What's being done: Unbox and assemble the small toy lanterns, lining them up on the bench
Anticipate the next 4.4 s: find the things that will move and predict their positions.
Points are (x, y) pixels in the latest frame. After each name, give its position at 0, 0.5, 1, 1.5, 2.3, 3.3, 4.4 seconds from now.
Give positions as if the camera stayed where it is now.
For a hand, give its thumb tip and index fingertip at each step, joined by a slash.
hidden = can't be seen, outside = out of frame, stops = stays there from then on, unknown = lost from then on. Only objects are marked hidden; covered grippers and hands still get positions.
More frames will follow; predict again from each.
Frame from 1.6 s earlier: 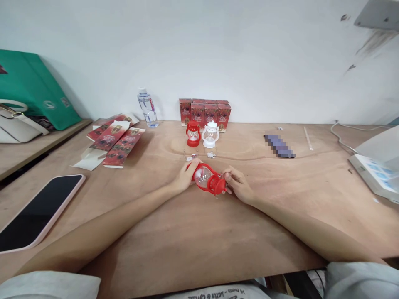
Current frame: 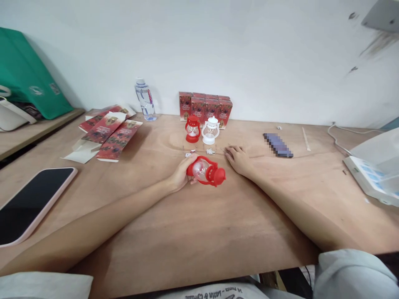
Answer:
red toy lantern: (205, 172) (208, 161) (210, 171) (215, 184) (215, 172) (216, 180) (219, 192)
small white battery cover: hidden hidden (204, 174) (219, 182) (218, 171) (216, 181) (223, 194)
left hand: (200, 154)/(203, 164) (208, 165)/(200, 159) (215, 189)/(206, 164) (222, 200)/(225, 187) (209, 181)/(215, 170) (216, 174)/(213, 177) (232, 151)/(232, 151)
right hand: (227, 153)/(224, 149) (224, 166)/(226, 148) (221, 157)/(216, 165) (217, 174)/(207, 177) (216, 167)/(203, 172) (213, 167)/(209, 171) (214, 170)/(212, 177)

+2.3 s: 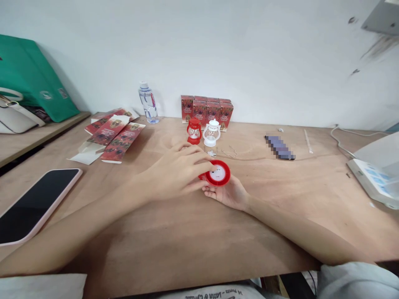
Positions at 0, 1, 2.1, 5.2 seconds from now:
red toy lantern: (216, 174) (216, 181) (220, 194) (224, 177)
small white battery cover: (219, 173) (217, 183) (223, 196) (227, 176)
left hand: (210, 183)/(216, 172) (217, 176)/(214, 178) (233, 154)/(234, 153) (233, 157)/(231, 154)
right hand: (217, 169)/(204, 174) (214, 169)/(210, 173) (214, 172)/(213, 179) (218, 177)/(210, 178)

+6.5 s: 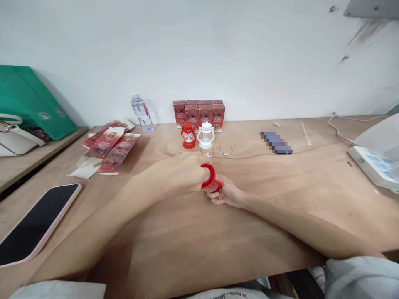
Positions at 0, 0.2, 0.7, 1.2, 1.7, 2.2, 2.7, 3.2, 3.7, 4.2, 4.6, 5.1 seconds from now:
red toy lantern: (211, 179) (210, 179) (211, 180) (210, 182) (210, 187) (217, 200) (222, 182) (221, 178) (222, 179) stops
small white battery cover: hidden hidden hidden hidden hidden (217, 203) (224, 183) (221, 170) (221, 172) (221, 174) (221, 175) (220, 177)
left hand: (197, 175)/(196, 182) (199, 177)/(198, 181) (199, 178)/(198, 181) (193, 179)/(190, 182) (196, 186)/(192, 186) (216, 214)/(224, 213) (220, 197)/(221, 183) (222, 185)/(220, 169) (219, 179)/(230, 176) (219, 179)/(227, 176) (222, 187)/(222, 176) (223, 194)/(224, 176)

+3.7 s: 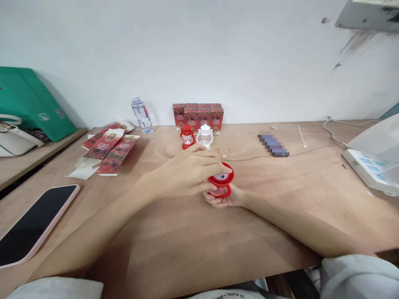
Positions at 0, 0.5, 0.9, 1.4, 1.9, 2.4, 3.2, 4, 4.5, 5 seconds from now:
red toy lantern: (220, 180) (220, 181) (221, 181) (220, 183) (219, 184) (218, 185) (218, 185) (214, 186) (214, 185) (224, 170)
small white battery cover: (219, 173) (219, 175) (219, 177) (218, 179) (216, 181) hidden hidden hidden hidden (228, 161)
left hand: (217, 180)/(227, 177) (217, 180)/(224, 177) (220, 188)/(220, 177) (220, 195)/(222, 178) (219, 195)/(218, 179) (227, 203)/(220, 180) (225, 188)/(214, 173) (221, 192)/(212, 178) (220, 191)/(214, 174) (226, 179)/(218, 156)
right hand: (209, 188)/(212, 192) (208, 188)/(209, 192) (208, 186)/(211, 195) (206, 186)/(212, 196) (205, 182)/(209, 199) (205, 184)/(208, 196) (204, 182)/(208, 196) (203, 182)/(210, 195) (205, 182)/(211, 196) (214, 172)/(213, 176)

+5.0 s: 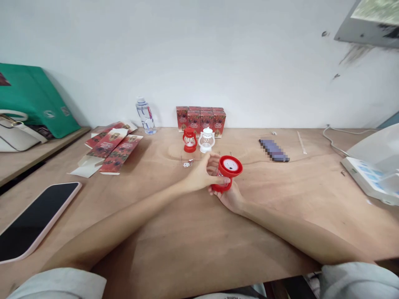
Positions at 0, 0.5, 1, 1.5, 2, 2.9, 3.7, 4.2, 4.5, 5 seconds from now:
red toy lantern: (226, 173) (199, 173) (203, 180) stops
small white battery cover: (230, 164) (205, 171) (208, 179) (211, 180) (212, 179) (214, 181) (216, 180) hidden hidden hidden
left hand: (228, 182)/(221, 159) (201, 177)/(197, 167) (208, 188)/(200, 176) (206, 187)/(202, 172) (210, 188)/(201, 177) (207, 189)/(202, 177) (206, 193)/(207, 175) (202, 193)/(206, 172) (202, 189)/(203, 168) (204, 189)/(203, 167)
right hand: (216, 174)/(215, 178) (219, 170)/(220, 173) (208, 191)/(209, 178) (208, 191)/(211, 178) (205, 192)/(213, 178) (207, 190)/(215, 180) (209, 190)/(215, 179) (217, 181)/(215, 182) (216, 178)/(214, 178) (213, 180)/(213, 176)

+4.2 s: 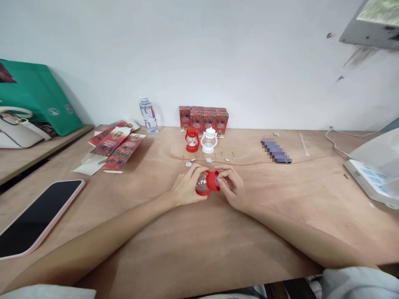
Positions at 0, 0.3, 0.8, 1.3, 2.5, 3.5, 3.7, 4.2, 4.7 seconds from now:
right hand: (220, 181)/(217, 182) (218, 178)/(217, 179) (215, 180)/(215, 176) (214, 180)/(211, 166) (214, 177)/(209, 168) (214, 179)/(211, 169) (213, 181)/(212, 171) (214, 185)/(212, 176) (214, 186)/(213, 177)

